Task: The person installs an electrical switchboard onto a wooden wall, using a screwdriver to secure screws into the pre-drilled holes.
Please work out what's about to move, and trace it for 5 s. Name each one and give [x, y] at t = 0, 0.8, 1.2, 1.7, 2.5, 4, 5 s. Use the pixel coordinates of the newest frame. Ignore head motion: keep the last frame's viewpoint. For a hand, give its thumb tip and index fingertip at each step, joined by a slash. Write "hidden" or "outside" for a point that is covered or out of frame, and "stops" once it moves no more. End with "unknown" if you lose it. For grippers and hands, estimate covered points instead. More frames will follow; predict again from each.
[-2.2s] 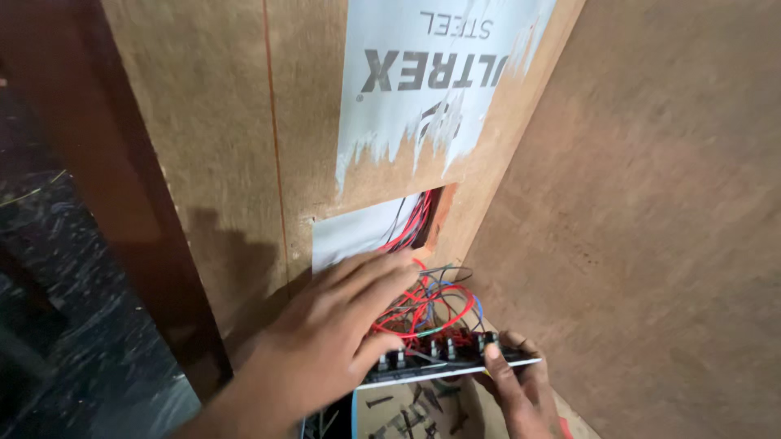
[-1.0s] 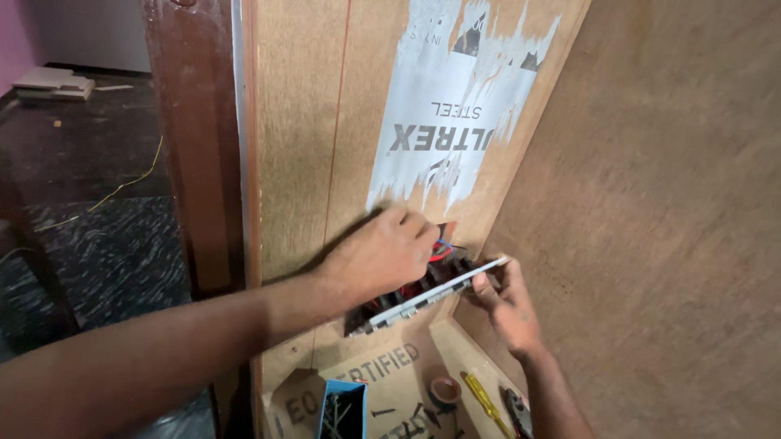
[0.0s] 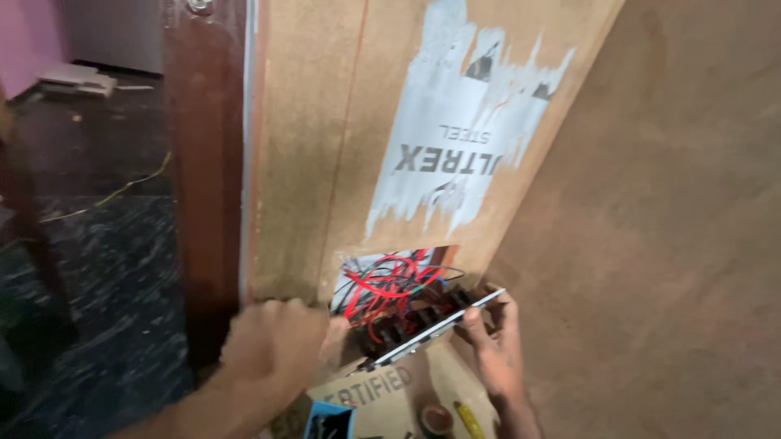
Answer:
black switchboard panel: [427, 329] [425, 328] [419, 331] [420, 334] [402, 325] [387, 291] [386, 289]
bundle of red and colored wires: [390, 283] [385, 290] [415, 278] [430, 264] [383, 284] hidden hidden
left hand: [346, 325]/[320, 318] [375, 349]/[346, 337] [373, 294]/[408, 251] [389, 315]/[422, 280] [311, 336]/[337, 288] [330, 356]/[338, 300] [333, 329]/[244, 267]
right hand: [471, 311]/[484, 287] [465, 307]/[480, 292] [466, 304]/[483, 289] [471, 303]/[482, 290] [457, 279]/[419, 282] [416, 281]/[454, 263] [363, 290]/[442, 259]

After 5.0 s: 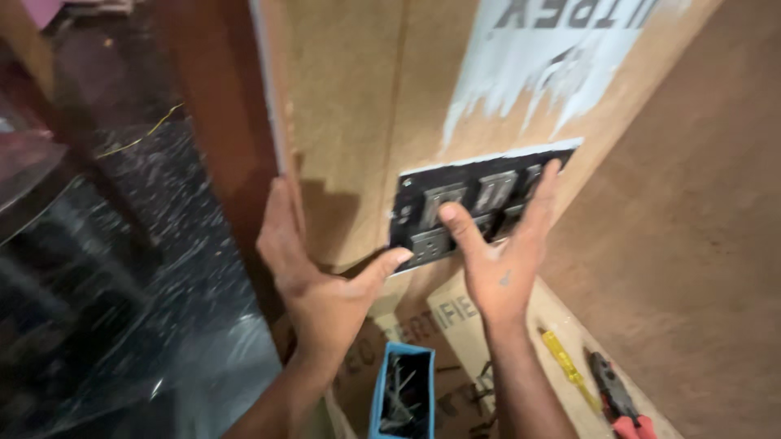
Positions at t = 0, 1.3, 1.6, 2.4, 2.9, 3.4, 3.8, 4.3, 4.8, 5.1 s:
black switchboard panel: [478, 207] [466, 215] [468, 202] [468, 214] [474, 211] [472, 211] [471, 210] [470, 209] [459, 217] [464, 214]
left hand: [407, 257]/[288, 183] [461, 244]/[493, 192] [438, 228]/[490, 194] [489, 244]/[523, 189] [495, 240]/[526, 182] [499, 236]/[524, 183] [499, 237]/[524, 185] [502, 233]/[524, 183] [513, 212]/[552, 161] [534, 203]/[566, 149]
right hand: [444, 208]/[558, 162] [486, 257]/[561, 194] [578, 428]/[579, 420] [570, 417]/[568, 404] [597, 166]/[594, 160] [597, 154]/[604, 146] [593, 155]/[597, 149] [592, 157]/[595, 149] [594, 158]/[601, 148] [592, 163]/[604, 149]

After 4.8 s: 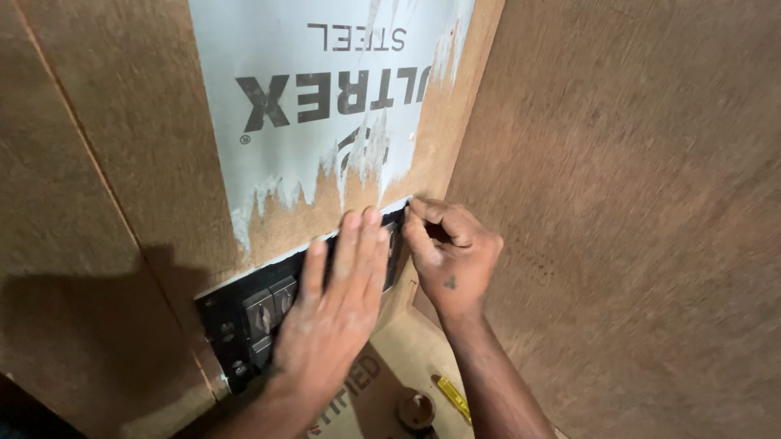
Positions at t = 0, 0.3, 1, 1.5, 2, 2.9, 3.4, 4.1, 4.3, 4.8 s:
left hand: [359, 276]/[379, 223] [375, 264]/[388, 210] [376, 260]/[383, 215] [380, 260]/[390, 211] [372, 265]/[386, 216] [377, 263]/[387, 216] [379, 262]/[385, 215] [381, 270]/[391, 217] stops
right hand: [414, 213]/[418, 203] [414, 218]/[421, 203] [409, 215]/[418, 195] [409, 215]/[414, 201] [414, 213]/[420, 202] [415, 213]/[421, 202] [409, 213]/[413, 198] [410, 209]/[415, 211] [409, 205]/[415, 221] [438, 185]/[413, 220]

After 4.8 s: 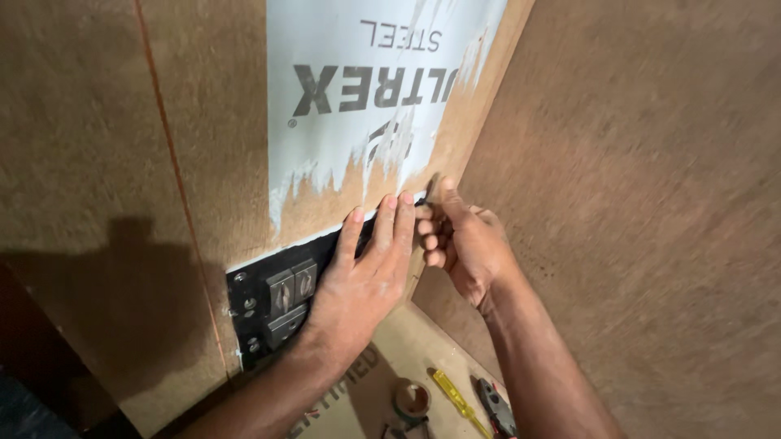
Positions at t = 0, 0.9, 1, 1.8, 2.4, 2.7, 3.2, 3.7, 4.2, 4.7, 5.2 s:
yellow screwdriver: [460, 402] [500, 301] [532, 262] [504, 245] [507, 240] [510, 237] [491, 232] [506, 241] [522, 243] [507, 230] [519, 232]
small dark screw: [423, 202] [459, 209] stops
left hand: [389, 260]/[402, 210] [413, 227]/[410, 210] [423, 219]/[420, 206] [424, 211]/[424, 195] [425, 209]/[424, 195] [430, 209]/[432, 192] [427, 212]/[423, 194] [443, 199]/[431, 194] [440, 199]/[427, 205] [422, 217]/[434, 202] [437, 209]/[437, 199]
right hand: [448, 183]/[421, 215] [523, 313]/[521, 306] [543, 284]/[549, 290] [480, 242]/[493, 253] [478, 240]/[489, 229] [477, 237]/[486, 225] [469, 225]/[475, 228] [469, 233]/[479, 228] [483, 228]/[486, 231] [482, 243]/[493, 235] [484, 235]/[498, 227]

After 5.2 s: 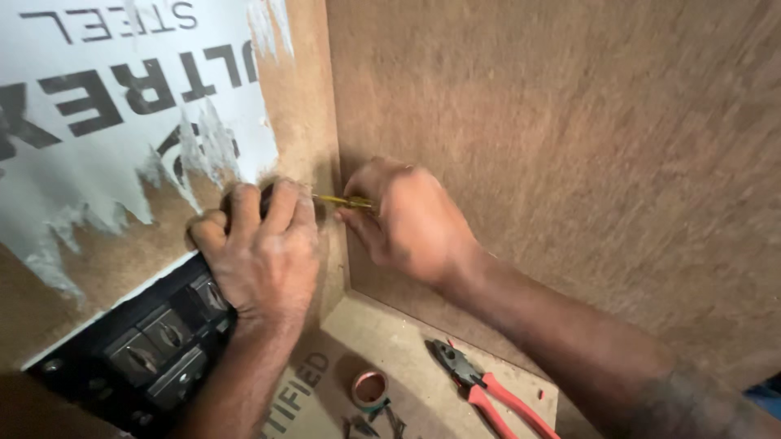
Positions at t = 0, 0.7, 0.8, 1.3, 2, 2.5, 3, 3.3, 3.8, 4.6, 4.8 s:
black switchboard panel: [185, 323] [188, 322] [197, 313] [206, 313] [208, 314] [196, 315] [197, 315] [211, 309] [184, 314] [212, 301] [201, 312]
yellow screwdriver: [353, 204] [323, 210] [324, 204] [322, 210] [326, 208] [312, 201] [327, 200] [345, 211] [326, 218] [321, 194] [338, 203]
left hand: [297, 201]/[292, 190] [286, 204]/[284, 200] [289, 205]/[282, 195] [288, 208]/[281, 194] [283, 208]/[278, 197] [286, 206]/[276, 199] [290, 223]/[284, 197] [266, 331]/[262, 278] [204, 400]/[164, 356] outside outside
right hand: [338, 214]/[357, 199] [351, 228]/[330, 209] [333, 219]/[335, 202] [325, 224]/[338, 211] [327, 183]/[353, 209] [318, 204]/[324, 195] [341, 221]/[339, 203] [330, 217]/[344, 211] [313, 218]/[326, 212] [328, 188]/[346, 194] [317, 204]/[332, 201]

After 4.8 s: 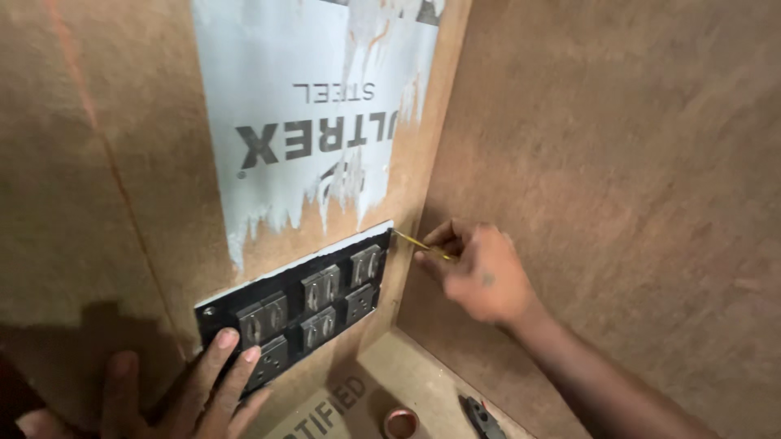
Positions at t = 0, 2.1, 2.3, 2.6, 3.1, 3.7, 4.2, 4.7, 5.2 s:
black switchboard panel: [301, 310] [323, 306] [329, 303] [330, 314] [319, 309] [328, 308] [315, 305] stops
yellow screwdriver: [433, 250] [421, 238] [428, 232] [421, 244] [408, 240] [418, 233] [411, 234] [426, 241] [411, 227]
left hand: [40, 425]/[131, 363] [230, 396]/[248, 356] [201, 366]/[242, 346] [210, 363]/[240, 339] [143, 352]/[218, 326] [160, 364]/[240, 342] [253, 408]/[252, 360] [238, 396]/[243, 351] [222, 392]/[249, 356]
right hand: [418, 246]/[427, 247] [428, 254]/[438, 233] [441, 231]/[450, 245] [428, 259]/[441, 243] [420, 260]/[426, 242] [428, 241]/[438, 225] [423, 252]/[429, 226] [421, 244]/[427, 238] [424, 227]/[435, 246]

